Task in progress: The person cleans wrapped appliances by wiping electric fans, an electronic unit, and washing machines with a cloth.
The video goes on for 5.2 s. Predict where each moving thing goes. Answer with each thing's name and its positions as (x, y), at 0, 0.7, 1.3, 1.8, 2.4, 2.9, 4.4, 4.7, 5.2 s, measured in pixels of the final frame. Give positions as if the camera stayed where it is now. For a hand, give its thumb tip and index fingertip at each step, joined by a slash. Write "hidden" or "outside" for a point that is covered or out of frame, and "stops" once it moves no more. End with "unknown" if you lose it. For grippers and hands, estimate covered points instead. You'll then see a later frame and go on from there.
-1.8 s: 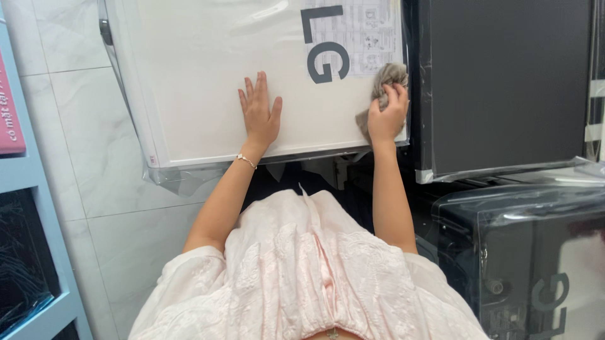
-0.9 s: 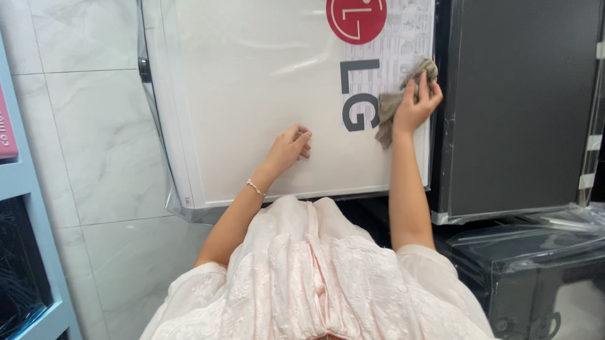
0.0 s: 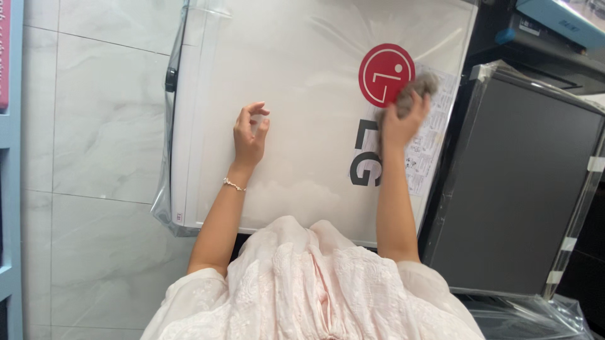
gray-beige cleaning cloth: (410, 98) (400, 120) (282, 169) (259, 140) (316, 219) (366, 250) (373, 236) (389, 267) (330, 239)
left hand: (266, 120)/(263, 109) (266, 117)/(263, 107) (204, 124)/(212, 106) (184, 209)/(160, 200) (240, 219)/(223, 200) (250, 232)/(232, 206) (237, 237)/(204, 205) (322, 255)/(320, 226) (324, 245)/(325, 220)
right hand: (391, 107)/(410, 93) (396, 132)/(405, 117) (305, 188)/(292, 178) (252, 168)/(254, 139) (312, 239)/(316, 224) (339, 247)/(369, 251) (358, 246)/(369, 246) (392, 274)/(407, 267) (343, 242)/(336, 231)

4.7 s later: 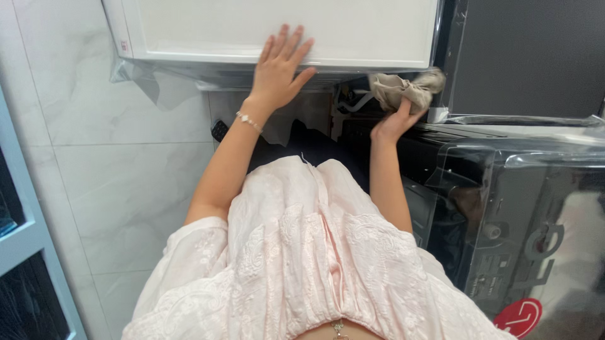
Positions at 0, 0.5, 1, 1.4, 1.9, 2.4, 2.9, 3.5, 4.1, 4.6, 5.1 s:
gray-beige cleaning cloth: (405, 91) (329, 78) (258, 74) (211, 72) (121, 68) (93, 35) outside (121, 75) (202, 18) (207, 13) (345, 26)
left hand: (315, 70)/(307, 37) (315, 54)/(315, 36) (161, 46)/(169, 26) (183, 65)/(183, 29) (55, 84)/(64, 26) (119, 49)/(77, 14) outside (125, 78)/(124, 61) (187, 18)/outside (171, 3)/outside (192, 9)/outside
right hand: (409, 93)/(428, 88) (345, 77)/(334, 67) (276, 71)/(263, 64) (190, 60)/(174, 54) (124, 63)/(129, 64) (135, 4)/outside (136, 7)/outside (146, 8)/outside (194, 29)/outside (173, 24)/outside (336, 23)/(364, 2)

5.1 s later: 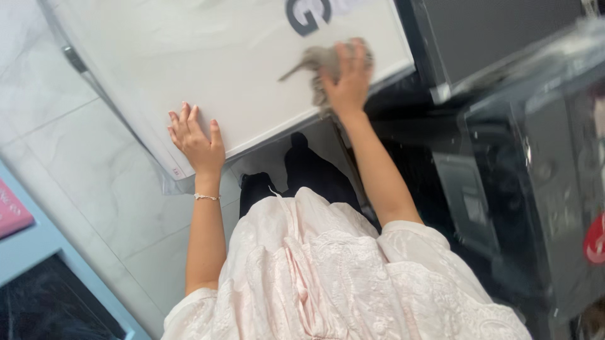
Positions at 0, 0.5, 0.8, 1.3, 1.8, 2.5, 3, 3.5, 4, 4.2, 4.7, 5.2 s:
gray-beige cleaning cloth: (331, 68) (201, 100) (213, 121) (125, 128) (188, 73) outside outside outside outside outside outside outside
left hand: (214, 122)/(196, 108) (175, 131)/(137, 143) (163, 137)/(140, 142) (142, 171)/(154, 150) (120, 174)/(119, 141) outside outside outside outside outside outside outside
right hand: (322, 69)/(338, 43) (206, 123)/(190, 98) (217, 143)/(203, 125) (115, 144)/(110, 99) (175, 52)/(208, 43) outside outside outside outside outside outside outside

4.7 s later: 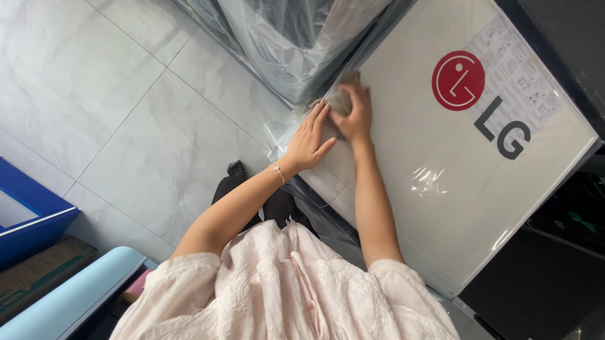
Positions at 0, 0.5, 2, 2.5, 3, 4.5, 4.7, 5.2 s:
gray-beige cleaning cloth: (340, 97) (303, 167) outside outside outside outside outside (283, 22)
left hand: (334, 140)/(325, 106) (275, 110)/(279, 101) outside outside outside outside outside outside
right hand: (328, 108)/(341, 87) (300, 174)/(311, 157) (209, 2)/outside outside outside outside outside (276, 27)/(315, 33)

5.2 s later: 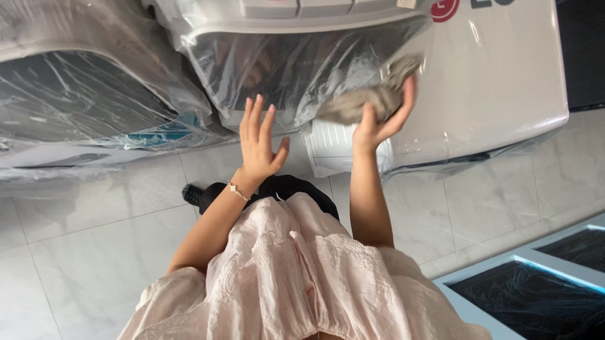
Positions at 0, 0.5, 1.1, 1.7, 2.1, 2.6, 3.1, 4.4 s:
gray-beige cleaning cloth: (373, 96) (339, 103) (252, 63) (245, 108) (207, 92) (326, 136) (291, 117) (98, 100)
left hand: (285, 138)/(271, 105) (296, 129)/(291, 93) (204, 132)/(198, 119) (191, 141)/(193, 130) (192, 148)/(208, 139) (259, 141)/(263, 135) (265, 126)/(258, 115) outside
right hand: (369, 103)/(411, 81) (338, 107)/(359, 85) (226, 97)/(240, 60) (248, 148)/(240, 131) (215, 118)/(207, 110) (322, 142)/(321, 130) (305, 102)/(316, 106) (89, 124)/(96, 101)

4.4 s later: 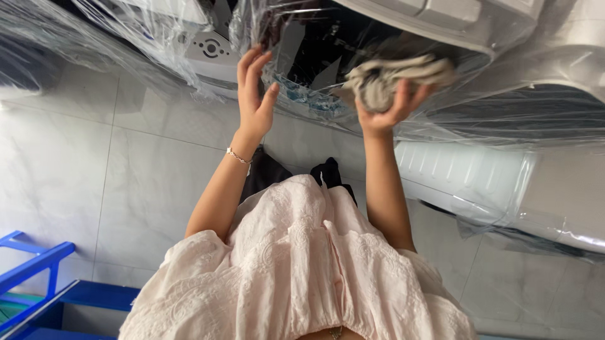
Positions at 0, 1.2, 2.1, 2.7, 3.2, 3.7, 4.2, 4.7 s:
gray-beige cleaning cloth: (392, 77) (346, 99) (315, 43) (327, 95) (347, 47) (348, 112) (361, 92) (404, 109)
left hand: (278, 84)/(269, 53) (229, 86)/(236, 80) (255, 87)/(261, 85) (263, 85)/(270, 84) (282, 96)/(296, 92) (320, 104)/(334, 114) (316, 119)/(330, 124) (320, 128)/(326, 125)
right hand: (353, 87)/(404, 81) (332, 105)/(353, 99) (303, 54)/(329, 26) (314, 113)/(310, 103) (307, 64)/(363, 44) (334, 121)/(347, 110) (338, 96)/(358, 87) (402, 120)/(451, 109)

